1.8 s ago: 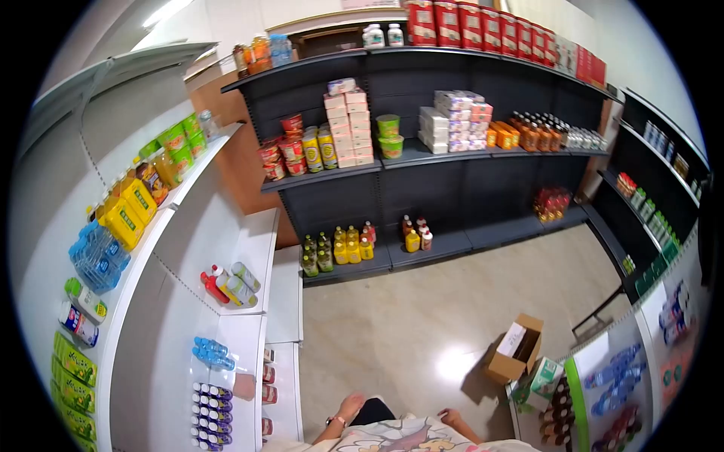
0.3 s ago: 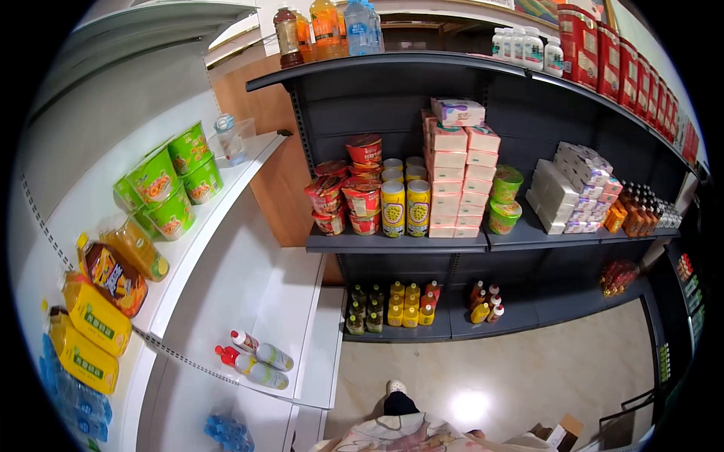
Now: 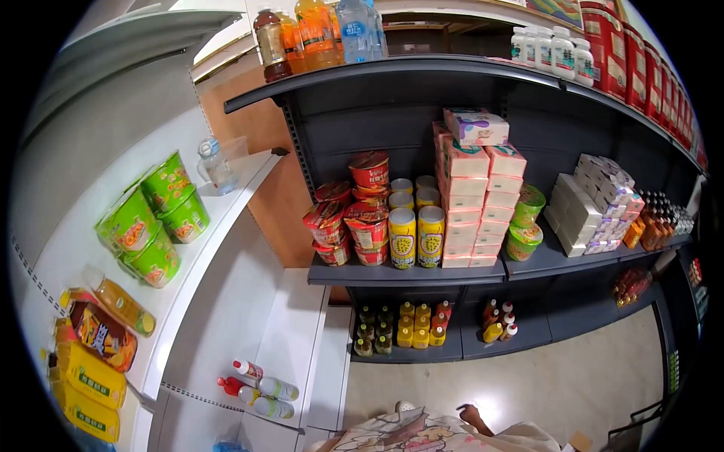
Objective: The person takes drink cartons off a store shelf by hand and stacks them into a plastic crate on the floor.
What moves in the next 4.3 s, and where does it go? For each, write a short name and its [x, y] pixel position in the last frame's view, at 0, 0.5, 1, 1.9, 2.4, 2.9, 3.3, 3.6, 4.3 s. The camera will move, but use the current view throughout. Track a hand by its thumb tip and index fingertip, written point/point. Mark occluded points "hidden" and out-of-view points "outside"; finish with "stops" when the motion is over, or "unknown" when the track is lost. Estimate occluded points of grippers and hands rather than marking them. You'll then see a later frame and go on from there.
left hand: [349, 430]/[348, 430] [354, 393]/[352, 395] [321, 375]/[326, 379] [416, 407]/[417, 408] [464, 451]/[462, 450] outside/[524, 451] outside outside outside
right hand: [462, 414]/[457, 411] [432, 379]/[423, 379] [402, 332]/[394, 331] [405, 340]/[404, 345] [398, 384]/[396, 389] [420, 429]/[420, 434] outside outside outside

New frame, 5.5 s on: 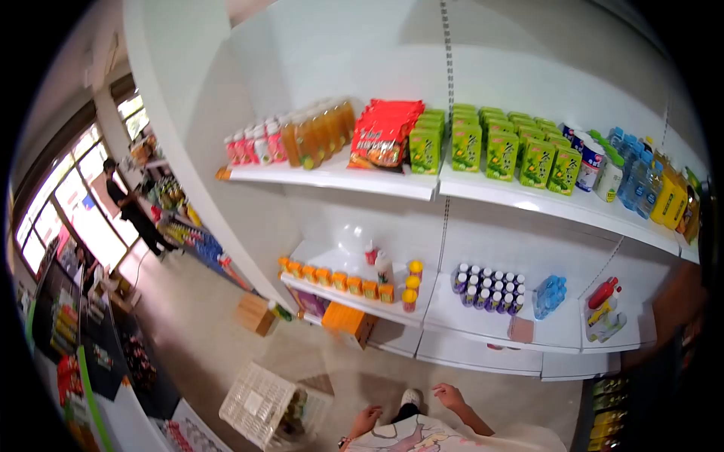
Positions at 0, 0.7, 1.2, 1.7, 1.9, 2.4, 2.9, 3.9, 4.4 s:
green winter melon tea carton: [565, 171] [565, 171] [565, 171] [565, 171] [565, 171] [565, 171] [575, 182] [403, 380] [295, 372]
left hand: [378, 412]/[379, 408] [435, 367]/[441, 359] unknown
right hand: [438, 392]/[434, 389] [452, 349]/[448, 345] unknown

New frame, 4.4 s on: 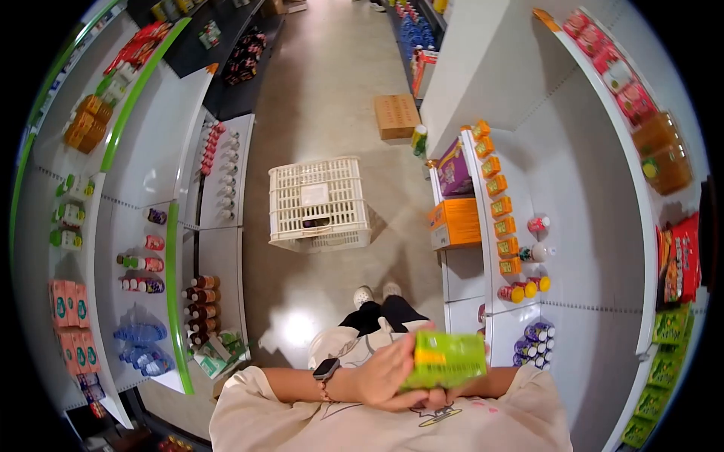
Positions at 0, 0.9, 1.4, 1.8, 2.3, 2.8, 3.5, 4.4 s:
green winter melon tea carton: [446, 360] [341, 181] [340, 165] stops
left hand: [416, 393]/[413, 345] [339, 178]/[336, 182] [336, 168]/[335, 163] [317, 190]/[318, 191] [304, 324]/[300, 322] [440, 386]/[440, 383] [391, 427]/[391, 422] [446, 411]/[442, 409]
right hand: [444, 367]/[470, 325] [343, 178]/[350, 172] [344, 166]/[346, 154] [355, 178]/[359, 180] [342, 240]/[343, 239] [330, 311]/[333, 309] [284, 389]/[286, 385] [419, 451]/[419, 448]

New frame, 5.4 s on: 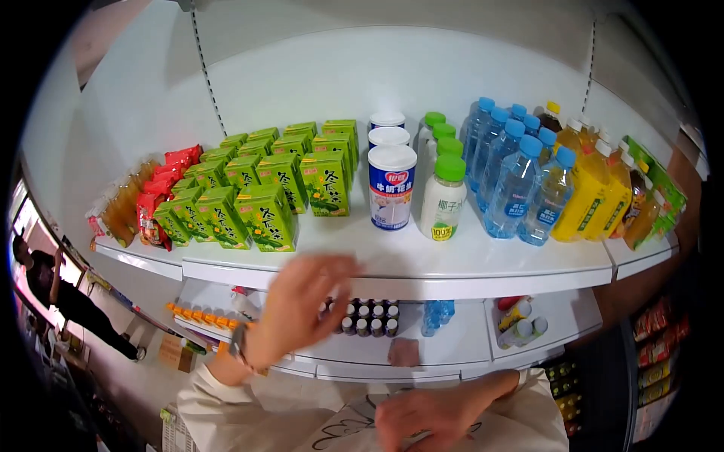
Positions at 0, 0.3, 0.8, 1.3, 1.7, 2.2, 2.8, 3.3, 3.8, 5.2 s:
green winter melon tea carton: [326, 183] [330, 185] [390, 367] outside outside [136, 446] [179, 441] [166, 433] [161, 424] [161, 423]
left hand: [338, 291]/[354, 270] [324, 183]/[338, 148] [356, 374]/[360, 348] outside outside outside/[114, 447] [176, 444]/[181, 443] [163, 434]/[164, 436] [159, 425]/[159, 425] [193, 423]/[196, 423]
right hand: outside/[385, 448] [368, 298]/[370, 254] [372, 373]/[371, 312] outside/[225, 441] outside [129, 449]/[112, 425] [173, 438]/[167, 428] [158, 418]/[157, 407] [155, 417]/[157, 407] [205, 415]/[208, 411]

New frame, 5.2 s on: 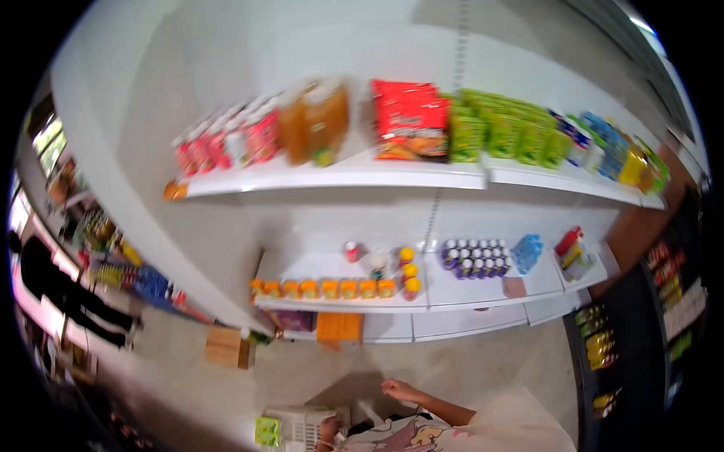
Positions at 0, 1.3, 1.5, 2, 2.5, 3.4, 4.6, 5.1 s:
green winter melon tea carton: [554, 149] [554, 149] [554, 149] [556, 155] [592, 193] [619, 352] outside outside
left hand: [336, 418]/[337, 417] [583, 196]/[578, 171] [582, 181]/[574, 149] [574, 178]/[557, 145] [593, 215]/[594, 196] [617, 366]/[625, 364] outside outside
right hand: [383, 391]/[380, 386] [578, 209]/[582, 196] [578, 170]/[584, 154] [576, 169]/[574, 150] [601, 185]/[601, 169] [625, 357]/[625, 338] outside outside/[264, 448]

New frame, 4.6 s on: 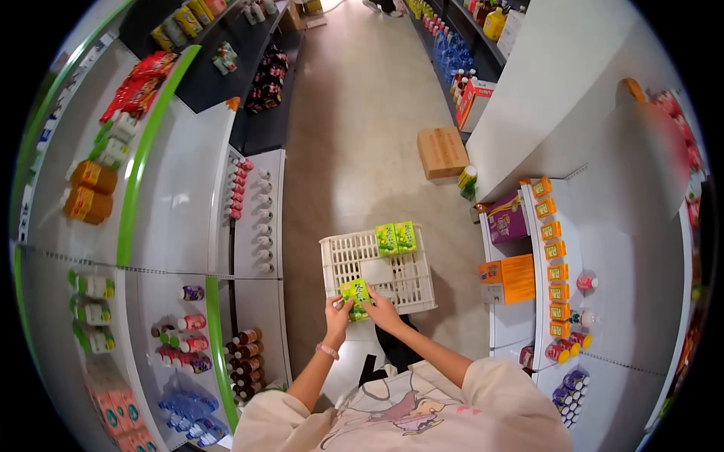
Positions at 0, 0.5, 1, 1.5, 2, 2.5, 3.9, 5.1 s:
green winter melon tea carton: [356, 299] [364, 237] [367, 243] stops
left hand: [351, 301]/[343, 297] [361, 241]/[355, 238] [362, 244]/[356, 239] [361, 299]/[362, 301] [326, 359]/[326, 358] [435, 414]/[436, 408] unknown
right hand: [363, 305]/[368, 286] [371, 247]/[374, 242] [389, 256]/[388, 256] [418, 321]/[419, 320] [412, 415]/[411, 414] [444, 444]/[443, 441] unknown

